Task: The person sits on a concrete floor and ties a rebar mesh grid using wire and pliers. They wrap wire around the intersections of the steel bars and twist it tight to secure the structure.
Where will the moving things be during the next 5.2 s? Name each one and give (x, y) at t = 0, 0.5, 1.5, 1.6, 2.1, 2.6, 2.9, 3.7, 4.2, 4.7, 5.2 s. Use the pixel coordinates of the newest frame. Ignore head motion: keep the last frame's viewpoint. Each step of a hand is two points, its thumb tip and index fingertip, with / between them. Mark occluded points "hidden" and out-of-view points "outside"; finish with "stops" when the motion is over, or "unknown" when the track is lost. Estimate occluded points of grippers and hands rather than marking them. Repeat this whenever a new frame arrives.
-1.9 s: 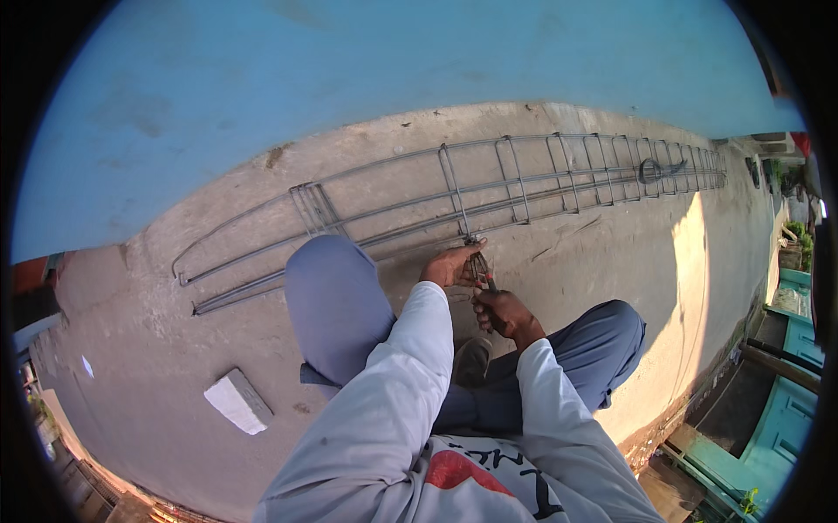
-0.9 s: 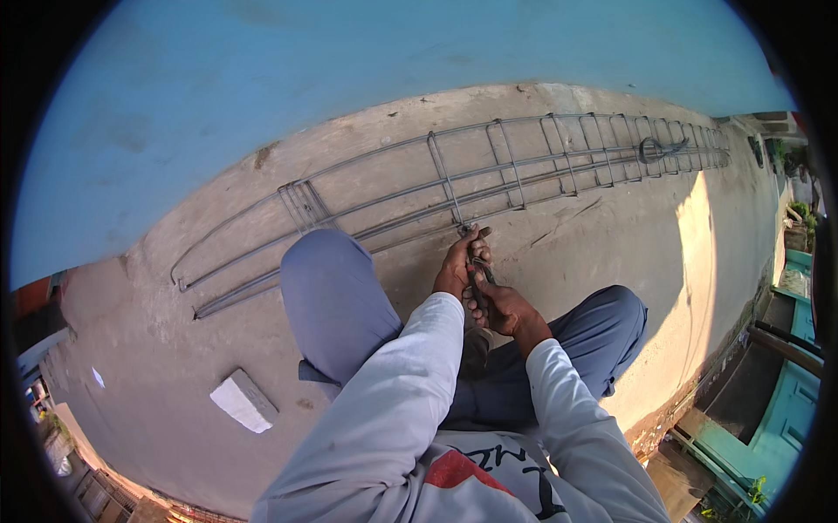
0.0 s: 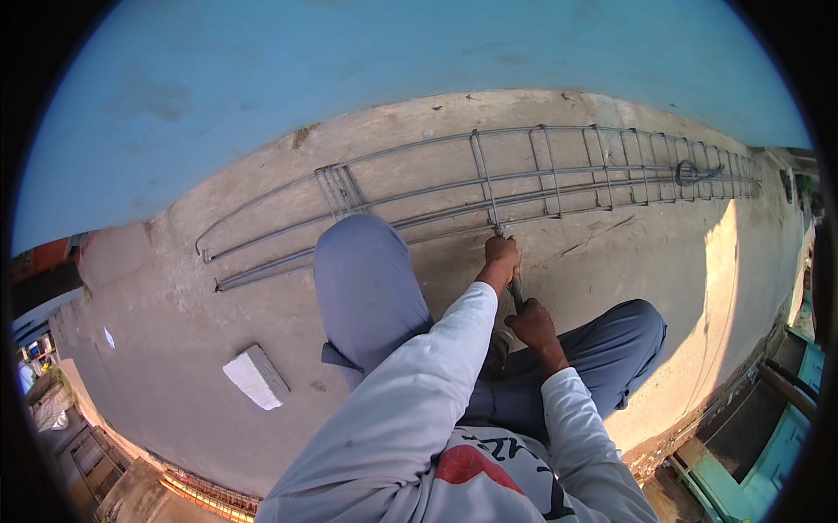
steel pliers with red and black handles: (513, 282) (504, 282) (528, 257) (524, 260) (527, 238) stops
short piece of thin tie wire: hidden hidden (513, 254) (521, 251) (576, 240) (573, 227) (583, 218) (555, 184) (543, 171) (537, 171) (545, 173)
left hand: (515, 232)/(512, 246) (498, 231)/(496, 245) (543, 226)/(537, 236) (548, 232)/(542, 244) (564, 250)/(557, 272) (554, 242)/(555, 265) (554, 255)/(559, 264) (513, 198)/(510, 196) (540, 160)/(540, 153) (546, 156)/(538, 155) (554, 164)/(549, 162)
right hand: (499, 308)/(509, 312) (487, 304)/(489, 309) (544, 252)/(529, 259) (560, 240)/(541, 237) (631, 177)/(617, 169) (611, 176)/(597, 167) (637, 156)/(623, 147) (562, 200)/(563, 204) (546, 175)/(541, 174) (539, 178)/(536, 181) (540, 174)/(536, 179)

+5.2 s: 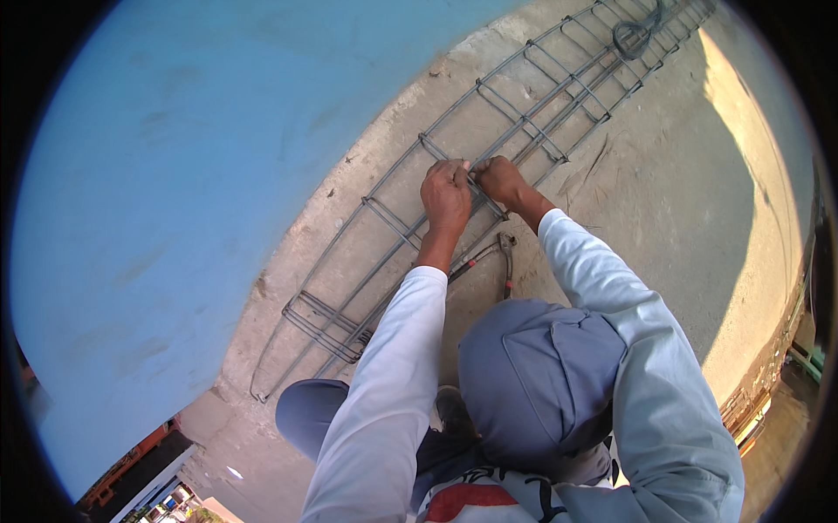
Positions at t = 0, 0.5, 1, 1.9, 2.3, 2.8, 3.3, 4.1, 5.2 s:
short piece of thin tie wire: (473, 174) (466, 182) (465, 182) (471, 180) (475, 174) (468, 175) (466, 164) (468, 151) hidden
left hand: (465, 165)/(462, 165) (463, 201)/(466, 186) (470, 193)/(457, 182) (463, 179)/(451, 166) (467, 190)/(460, 174) (477, 181)/(459, 174) (475, 171)/(453, 171) (473, 169)/(448, 169) (460, 220)/(441, 207)
right hand: (472, 175)/(476, 180) (464, 177)/(482, 189) (468, 179)/(481, 180) (471, 179)/(480, 177) (489, 180)/(494, 178) (471, 174)/(478, 171) (461, 153)/(466, 150) (469, 132)/(474, 128) (517, 285)/(535, 279)

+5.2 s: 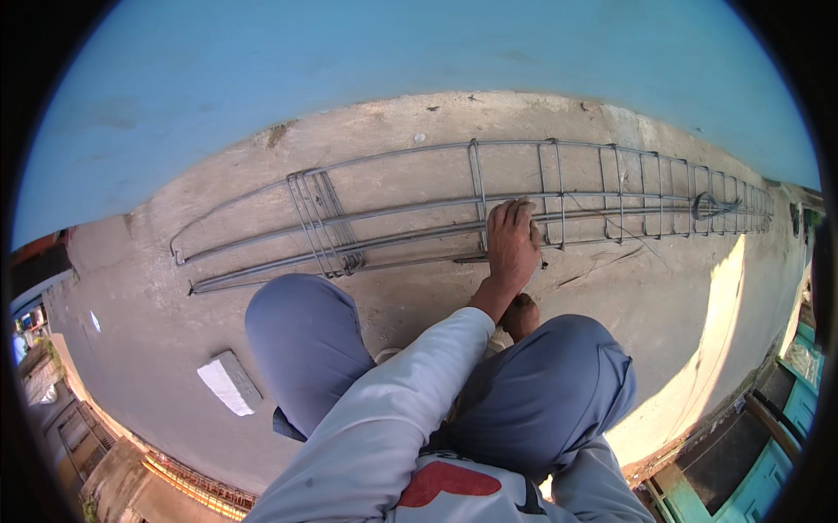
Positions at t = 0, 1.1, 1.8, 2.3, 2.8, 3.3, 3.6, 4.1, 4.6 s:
steel pliers with red and black handles: hidden (566, 216) (585, 168) (592, 203) (593, 212) (607, 213) (607, 213) (607, 225) (612, 205)
left hand: (535, 223)/(532, 203) (555, 228)/(568, 237) (542, 244)/(549, 250) (543, 244)/(550, 250) (545, 202)/(571, 220) (590, 185)/(595, 187) (578, 178)/(590, 190) (592, 191)/(591, 200) (581, 179)/(594, 190)
right hand: (505, 297)/(517, 302) (593, 240)/(580, 203) (612, 193)/(584, 168) (603, 207)/(619, 207) (606, 228)/(621, 236) (628, 218)/(628, 195) (612, 234)/(629, 243) (604, 238)/(615, 251) (635, 216)/(644, 216)

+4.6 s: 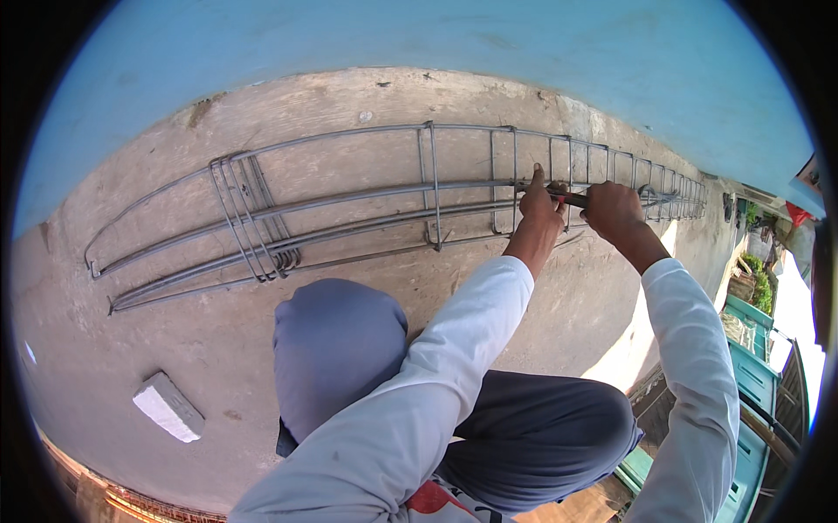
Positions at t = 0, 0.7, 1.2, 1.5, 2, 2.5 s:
steel pliers with red and black handles: (568, 197) (567, 202) (572, 205) (558, 208) (520, 178) (488, 194)
short piece of thin tie wire: hidden hidden hidden (550, 252) (511, 198) (570, 158)
left hand: (532, 167)/(545, 179) (538, 169)/(552, 178) (540, 180)/(553, 183) (546, 172)/(539, 179) (514, 160)/(522, 174) (541, 182)/(532, 189)
right hand: (590, 209)/(598, 210) (581, 226)/(592, 224) (586, 217)/(597, 211) (580, 220)/(563, 239) (518, 199)/(518, 187) (608, 105)/(584, 110)

